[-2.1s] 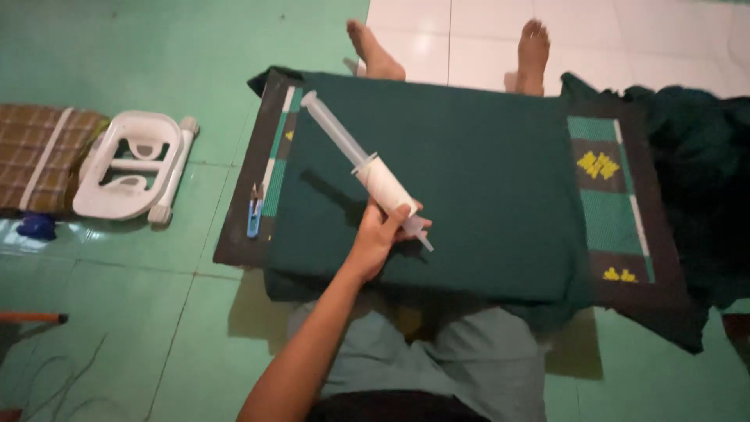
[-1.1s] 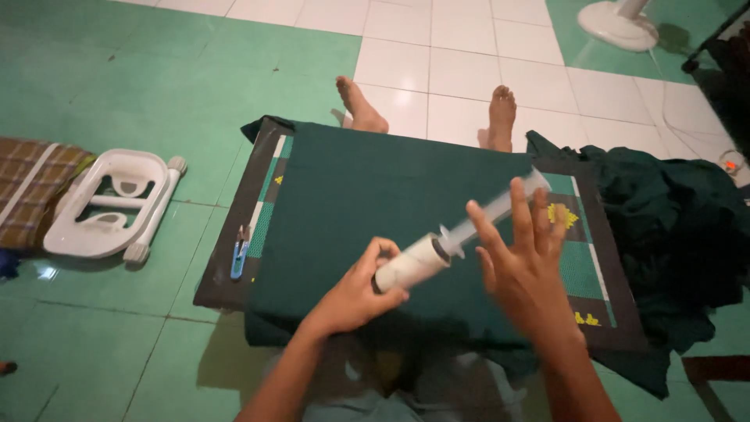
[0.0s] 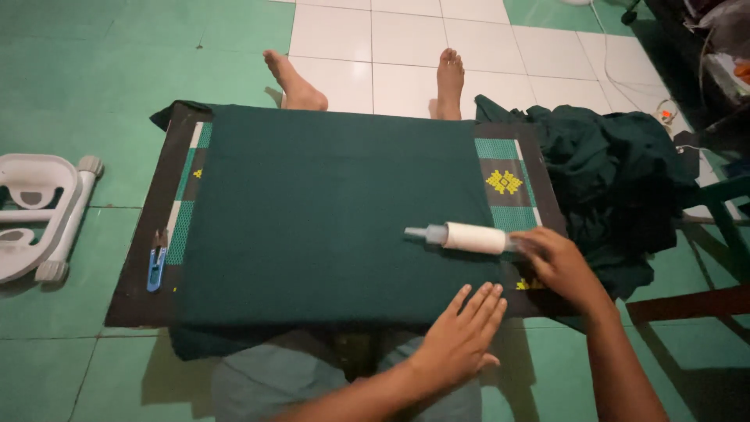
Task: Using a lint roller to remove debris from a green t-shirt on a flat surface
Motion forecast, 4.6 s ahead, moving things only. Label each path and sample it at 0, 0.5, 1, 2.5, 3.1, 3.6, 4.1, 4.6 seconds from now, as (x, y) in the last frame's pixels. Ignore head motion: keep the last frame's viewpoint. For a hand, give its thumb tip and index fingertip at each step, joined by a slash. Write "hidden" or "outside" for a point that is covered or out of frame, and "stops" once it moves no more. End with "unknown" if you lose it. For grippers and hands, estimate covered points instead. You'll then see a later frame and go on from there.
syringe-handled lint roller: (482, 239) (475, 171) (472, 138) (446, 177) (415, 157) (412, 141) (358, 218) (353, 141)
left hand: (494, 364)/(503, 301) (506, 369)/(521, 310) (505, 352)/(522, 315) (501, 368)/(517, 325) (503, 362)/(522, 324) (452, 352)/(465, 336) (367, 314)/(361, 279) (381, 324)/(372, 269)
right hand: (527, 250)/(511, 237) (522, 187)/(508, 172) (505, 153)/(500, 144) (487, 187)/(470, 170) (454, 167)/(440, 155) (442, 150)/(433, 141) (381, 233)/(377, 203) (382, 156)/(383, 137)

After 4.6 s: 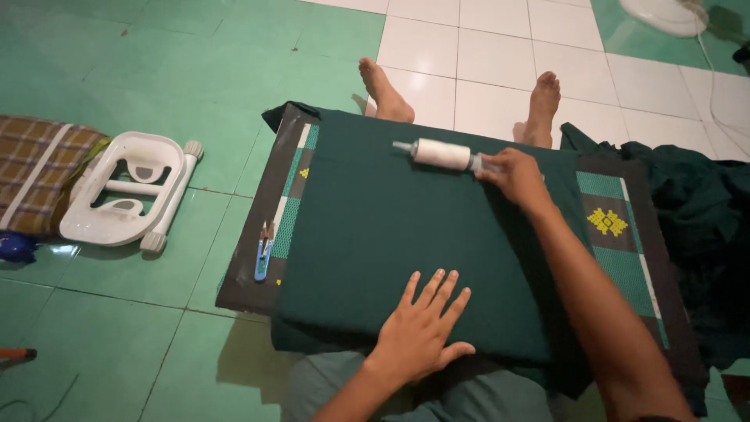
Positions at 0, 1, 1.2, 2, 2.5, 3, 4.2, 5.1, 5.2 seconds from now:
syringe-handled lint roller: (449, 156) (379, 199) (380, 157) (386, 236) (377, 342) (446, 181) (502, 218) (498, 342) (519, 308)
left hand: (475, 349)/(469, 291) (377, 314)/(350, 266) (376, 315)/(350, 266) (290, 330)/(277, 329) (278, 339)/(274, 339) (280, 336)/(288, 324) (366, 293)/(360, 279) (378, 281)/(361, 241) (378, 281)/(361, 241)
right hand: (478, 175)/(480, 156) (411, 212)/(406, 195) (417, 173)/(410, 159) (438, 257)/(425, 232) (430, 353)/(411, 324) (481, 211)/(475, 189) (531, 243)/(527, 224) (543, 357)/(531, 334) (567, 335)/(557, 315)

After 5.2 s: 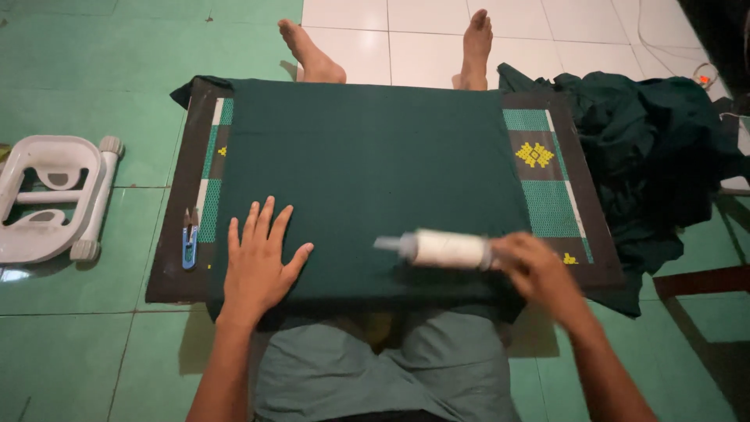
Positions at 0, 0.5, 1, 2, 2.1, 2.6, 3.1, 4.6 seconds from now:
syringe-handled lint roller: (457, 250) (507, 177) (517, 287) (571, 301) (579, 297) (603, 293) (596, 233) (502, 69)
left hand: (311, 247)/(289, 210) (312, 246)/(291, 210) (308, 246)/(289, 208) (307, 245)/(288, 207) (307, 245)/(288, 207) (309, 251)/(289, 212) (263, 216)/(251, 180) (306, 105)/(286, 72)
right hand: (501, 267)/(491, 250) (536, 197)/(530, 179) (558, 304)/(544, 281) (527, 310)/(549, 328) (535, 313)/(552, 330) (560, 317)/(568, 316) (572, 261)/(581, 272) (514, 100)/(521, 79)

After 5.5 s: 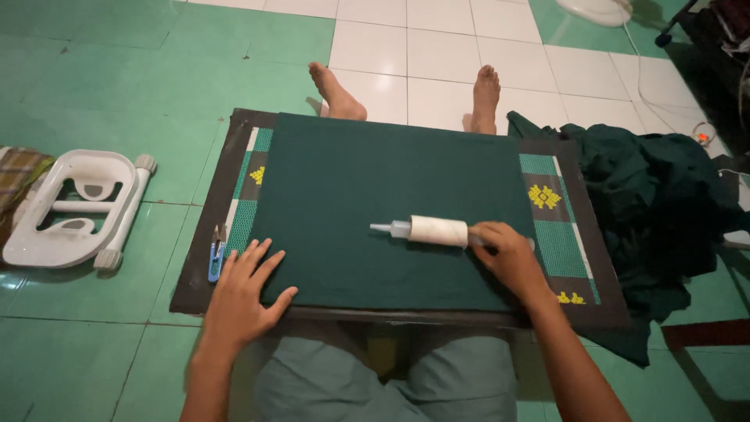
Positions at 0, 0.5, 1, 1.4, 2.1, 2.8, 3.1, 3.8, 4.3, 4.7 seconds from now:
syringe-handled lint roller: (445, 232) (446, 308) (408, 213) (401, 285) (346, 205) (333, 311) (313, 215) (287, 293) (492, 224) (506, 227)
left hand: (294, 289)/(283, 251) (265, 308)/(273, 289) (271, 318)/(270, 288) (268, 319)/(263, 291) (267, 319)/(262, 296) (261, 326)/(246, 311) (262, 325)/(258, 293) (252, 324)/(245, 324) (425, 350)/(430, 327) (569, 367)/(553, 293)
right hand: (473, 246)/(468, 236) (477, 320)/(471, 301) (434, 225)/(433, 214) (431, 295)/(425, 282) (372, 217)/(373, 207) (364, 310)/(358, 300) (340, 226)/(341, 214) (331, 300)/(329, 288) (516, 242)/(516, 228) (531, 240)/(528, 227)

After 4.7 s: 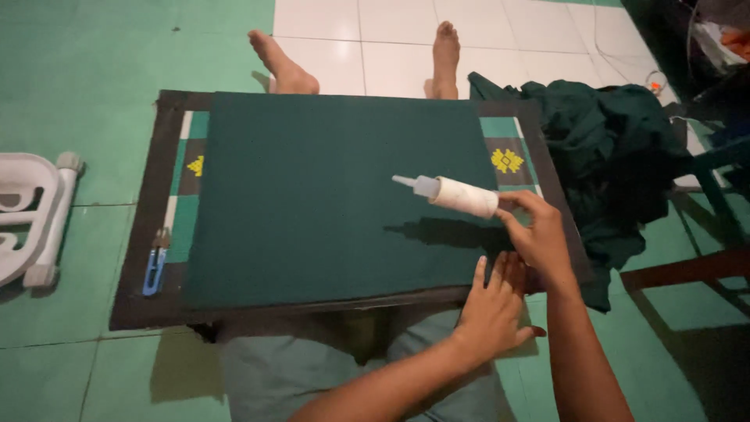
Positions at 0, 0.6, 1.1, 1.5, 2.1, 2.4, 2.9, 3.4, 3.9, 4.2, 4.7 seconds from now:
syringe-handled lint roller: (472, 199) (454, 227) (484, 199) (480, 167) (497, 265) (527, 294) (553, 213) (470, 205) (523, 167) (466, 219) (499, 213)
left hand: (540, 330)/(522, 260) (520, 327)/(538, 283) (521, 321)/(541, 285) (519, 322)/(544, 289) (540, 367)/(548, 352) (479, 271)/(496, 266) (485, 280)/(488, 255) (514, 347)/(524, 296) (512, 344)/(527, 306) (468, 339)/(465, 287) (462, 339)/(462, 287)
right hand: (498, 210)/(495, 197) (480, 233)/(477, 222) (513, 210)/(510, 196) (509, 176)/(509, 165) (553, 275)/(537, 254) (574, 301)/(562, 282) (577, 245)/(576, 228) (491, 232)/(496, 225) (539, 206)/(545, 200) (485, 256)/(493, 246) (504, 251)/(515, 250)

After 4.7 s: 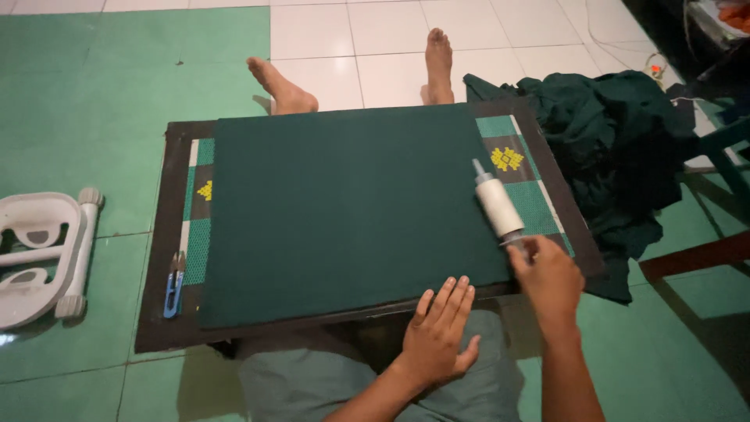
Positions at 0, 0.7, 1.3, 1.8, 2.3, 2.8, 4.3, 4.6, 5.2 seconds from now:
syringe-handled lint roller: (502, 212) (471, 168) (534, 157) (538, 160) (538, 160) (538, 160) (538, 160) (538, 160) hidden
dark green t-shirt: (354, 209) (354, 209) (354, 209) (354, 209) (360, 206) (359, 208) (382, 252) (371, 225) (359, 183)
left hand: (477, 341)/(472, 289) (478, 341)/(474, 289) (479, 341)/(476, 292) (322, 325)/(305, 298) (219, 346)/(212, 312) (220, 350)/(219, 308) outside (160, 348)/(177, 343) (211, 158)/(191, 140)
right hand: (511, 250)/(523, 248) (482, 198)/(490, 194) (540, 187)/(555, 185) (557, 210)/(599, 183) (514, 257)/(531, 255) (526, 262)/(531, 270) (613, 361)/(587, 349) (596, 273)/(572, 261) (493, 141)/(498, 117)

